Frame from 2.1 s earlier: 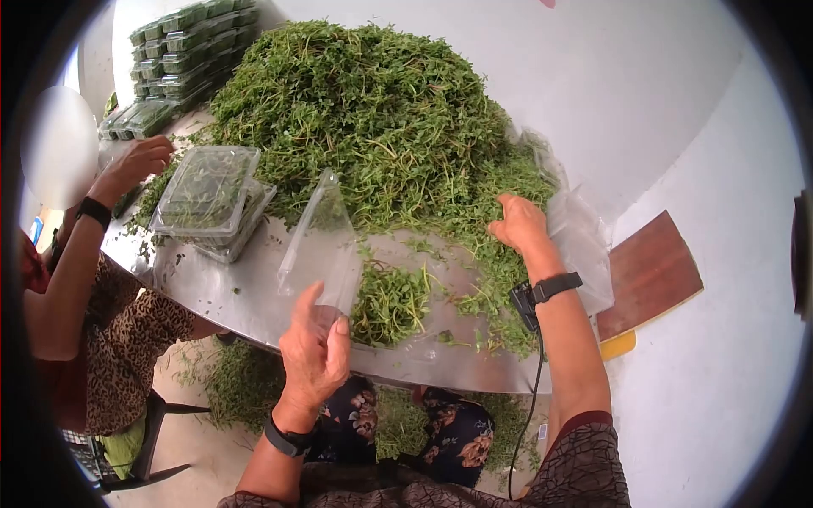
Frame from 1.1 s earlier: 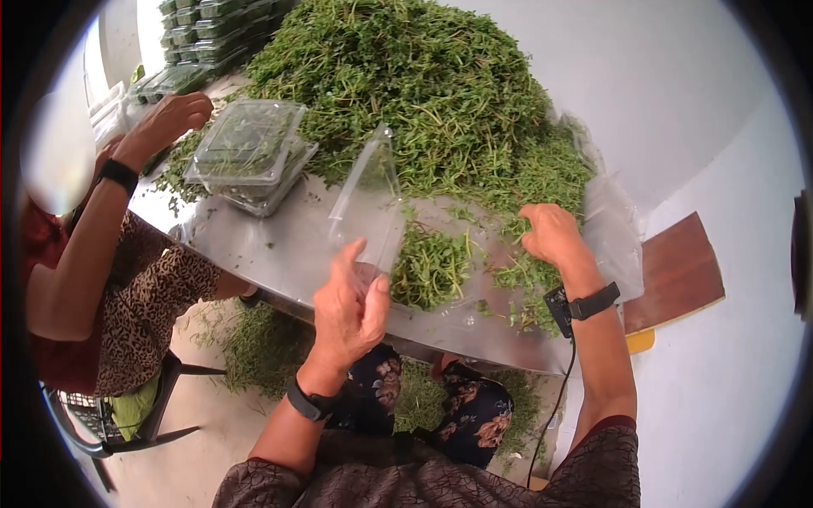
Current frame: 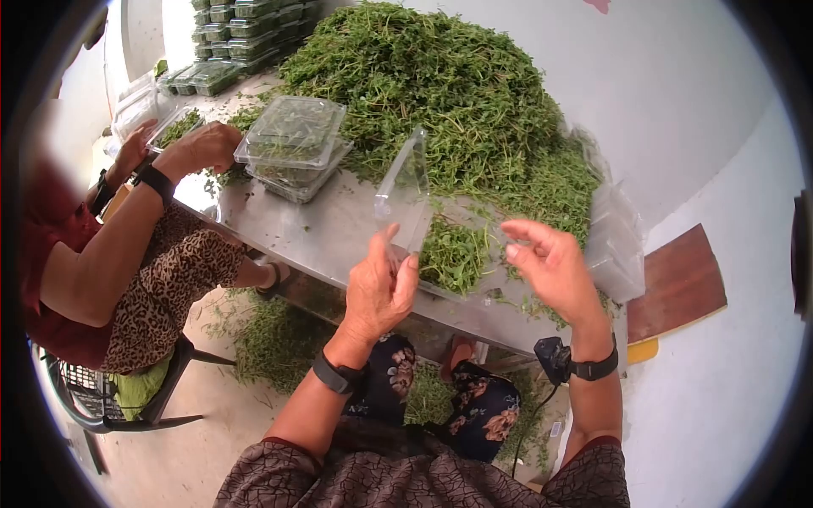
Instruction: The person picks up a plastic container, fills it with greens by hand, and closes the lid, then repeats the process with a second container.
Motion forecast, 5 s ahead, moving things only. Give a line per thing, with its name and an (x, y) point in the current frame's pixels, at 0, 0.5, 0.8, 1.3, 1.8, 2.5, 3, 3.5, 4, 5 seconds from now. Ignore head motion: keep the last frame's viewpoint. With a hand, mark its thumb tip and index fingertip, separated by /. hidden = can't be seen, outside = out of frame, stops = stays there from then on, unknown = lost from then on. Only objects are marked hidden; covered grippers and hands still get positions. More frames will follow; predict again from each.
clear plastic clamshell container: (429, 229) (425, 226) (425, 225) (426, 230) (423, 228) (423, 236) (418, 243) stops
small bunch of leafy greens: hidden hidden hidden hidden (557, 190) (572, 228) (597, 257) (581, 272) (541, 298) (462, 370)
left hand: (407, 258)/(395, 227) (409, 259)/(397, 226) (405, 258)/(394, 226) (405, 260)/(393, 227) (404, 264)/(392, 229) (406, 255)/(351, 199) (373, 241)/(307, 215) (469, 291)/(441, 214) (549, 327)/(543, 270) (488, 366)/(497, 358)
right hand: (507, 251)/(504, 230) (442, 309)/(446, 285) (458, 306)/(452, 279) (555, 202)/(562, 181) (552, 197)/(553, 196) (571, 227)/(572, 228) (592, 250)/(593, 249) (580, 263)/(580, 261) (546, 300)/(532, 311) (486, 390)/(499, 370)

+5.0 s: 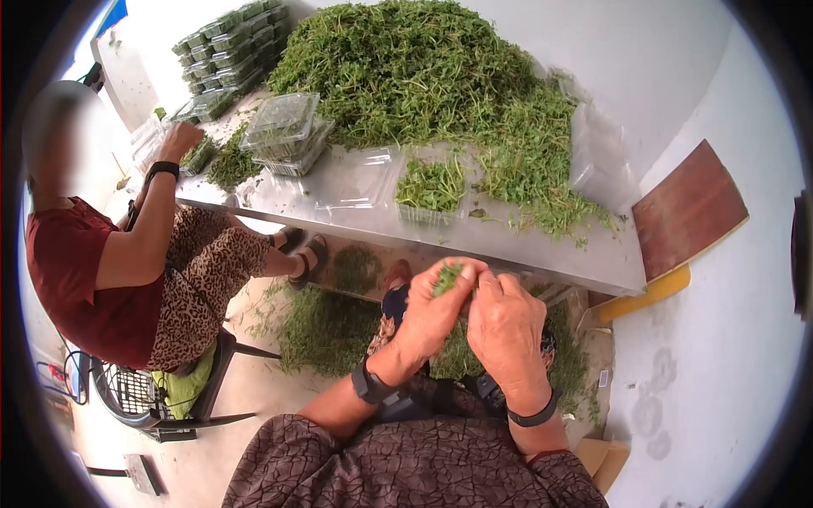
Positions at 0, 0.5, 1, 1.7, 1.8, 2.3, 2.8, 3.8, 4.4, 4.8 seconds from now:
small bunch of leafy greens: (447, 278) (429, 264) (422, 269) (415, 275) (417, 275) (451, 283) (456, 277) hidden hidden hidden
left hand: (470, 269)/(481, 264) (413, 232)/(437, 237) (393, 232)/(416, 233) (413, 245)/(432, 257) (417, 247)/(434, 261) (469, 278)/(480, 269) (479, 288)/(481, 260) (411, 163)/(405, 142) (419, 208)/(423, 189) (437, 296)/(437, 294)
right hand: (474, 296)/(482, 273) (441, 318)/(455, 288) (457, 313)/(459, 293) (461, 320)/(461, 318) (464, 320)/(460, 317) (500, 282)/(488, 280) (483, 279)/(477, 269) (486, 282)/(476, 283) (498, 268)/(490, 268) (513, 170)/(525, 146)

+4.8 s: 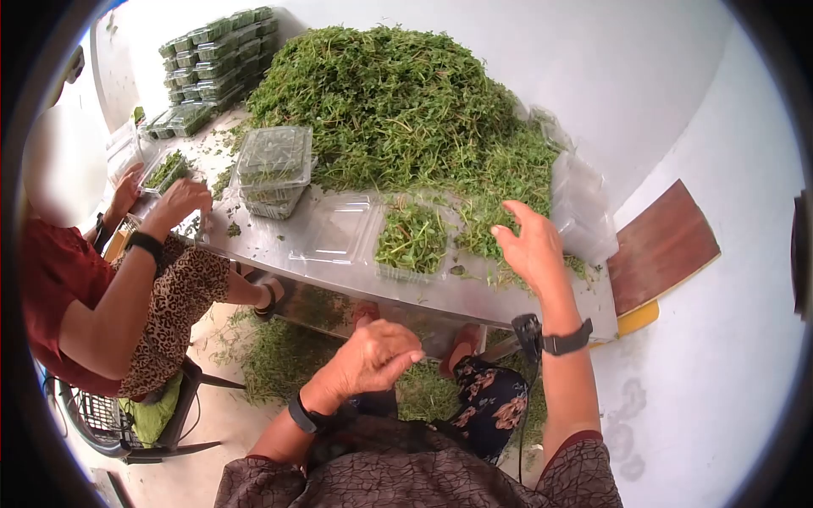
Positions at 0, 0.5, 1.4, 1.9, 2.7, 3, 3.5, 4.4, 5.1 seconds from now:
pinch of leafy greens: hidden (512, 207) (424, 226) hidden hidden hidden hidden hidden hidden
left hand: (416, 356)/(416, 354) (404, 359)/(400, 359) (403, 362)/(400, 363) (399, 349)/(401, 343) (418, 272)/(415, 249) (398, 263)/(402, 236) (402, 280)/(409, 257) (403, 261)/(413, 263) (447, 283)/(448, 245)
right hand: (496, 229)/(510, 203) (510, 207)/(509, 196) (443, 241)/(440, 214) (453, 268)/(453, 247) (427, 275)/(434, 250) (455, 282)/(460, 250) (442, 289)/(446, 259) (449, 286)/(449, 261) (456, 293)/(448, 272)

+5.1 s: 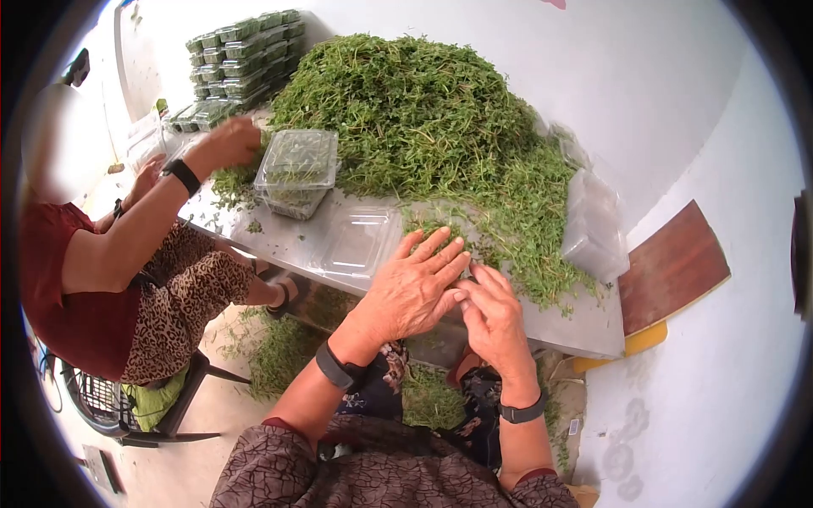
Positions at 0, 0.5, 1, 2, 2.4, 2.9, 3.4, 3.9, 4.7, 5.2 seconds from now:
left hand: (461, 291)/(465, 255) (461, 293)/(452, 265) stops
right hand: (469, 302)/(463, 281) (485, 240)/(477, 214) (480, 237)/(477, 235) (514, 220)/(514, 210) (476, 255)/(472, 247) (471, 253)/(457, 243) (434, 244)/(425, 231) (417, 233)/(406, 219) (459, 238)/(452, 216) (464, 310)/(466, 280)

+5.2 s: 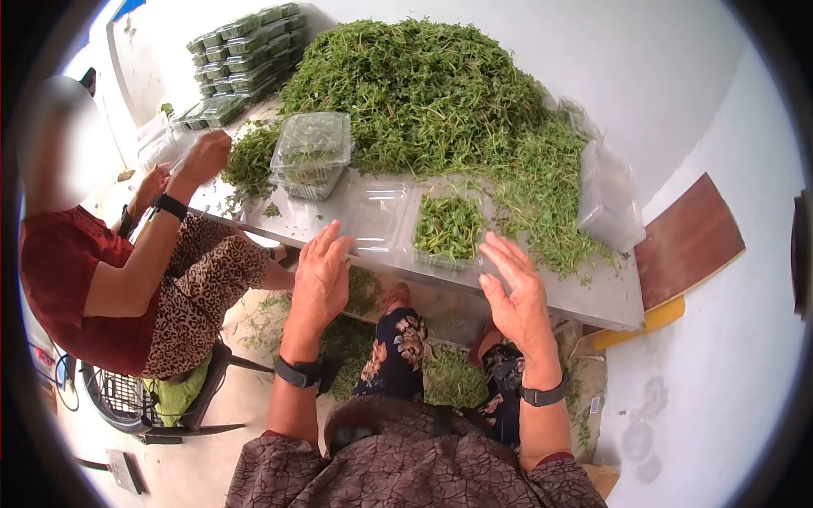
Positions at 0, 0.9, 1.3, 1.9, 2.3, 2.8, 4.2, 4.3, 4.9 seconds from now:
clear plastic clamshell container: (409, 222) (431, 265) (429, 269) (428, 267) (432, 266) stops
green leafy sprig: hidden hidden hidden hidden hidden hidden (529, 214) (528, 214) (500, 205)
left hand: (340, 267)/(349, 241) (404, 349)/(424, 331) (420, 368)/(446, 349) (432, 369)/(456, 350) (433, 372)/(459, 351) (428, 370)/(452, 353) stops
right hand: (483, 278)/(484, 247) (488, 298)/(487, 265) (468, 276)/(471, 237) (446, 257)/(441, 230) (435, 259)/(435, 240) (534, 231)/(537, 211) (534, 221)/(539, 219) (538, 221)/(544, 222) (509, 193)/(505, 197)

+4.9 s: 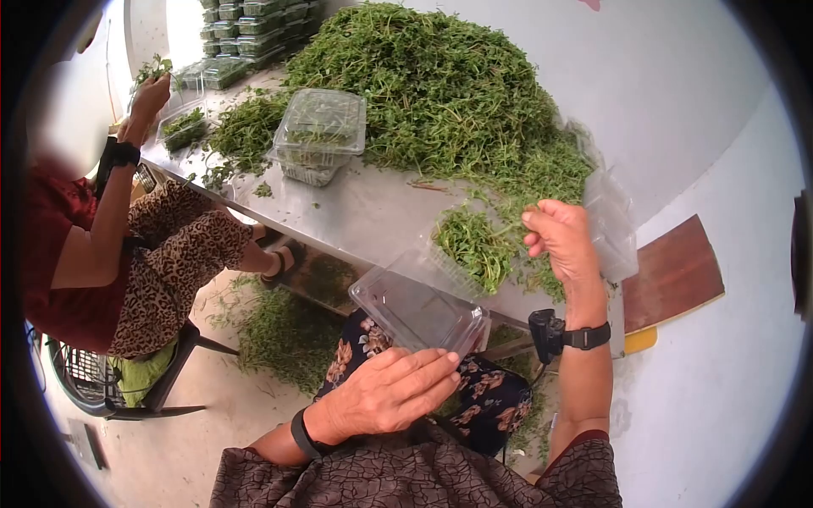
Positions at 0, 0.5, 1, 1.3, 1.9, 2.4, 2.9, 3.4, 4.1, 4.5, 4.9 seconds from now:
clear plastic clamshell container: (446, 279) (443, 280) (443, 278) (444, 277) (444, 277) (445, 278) (444, 276) (445, 278) (447, 280) (450, 284) (463, 288)
green leafy sprig: (514, 224) (492, 247) (462, 244) (449, 247) hidden hidden hidden hidden hidden hidden hidden
right hand: (526, 214)/(521, 217) (502, 249)/(502, 237) (477, 248)/(464, 238) (472, 256)/(452, 245) (482, 239)/(477, 223) (450, 263)/(448, 247) (454, 234)/(455, 215) (451, 249)/(454, 239) (445, 258)/(445, 239) (501, 259)/(501, 227) (515, 336)/(529, 296)

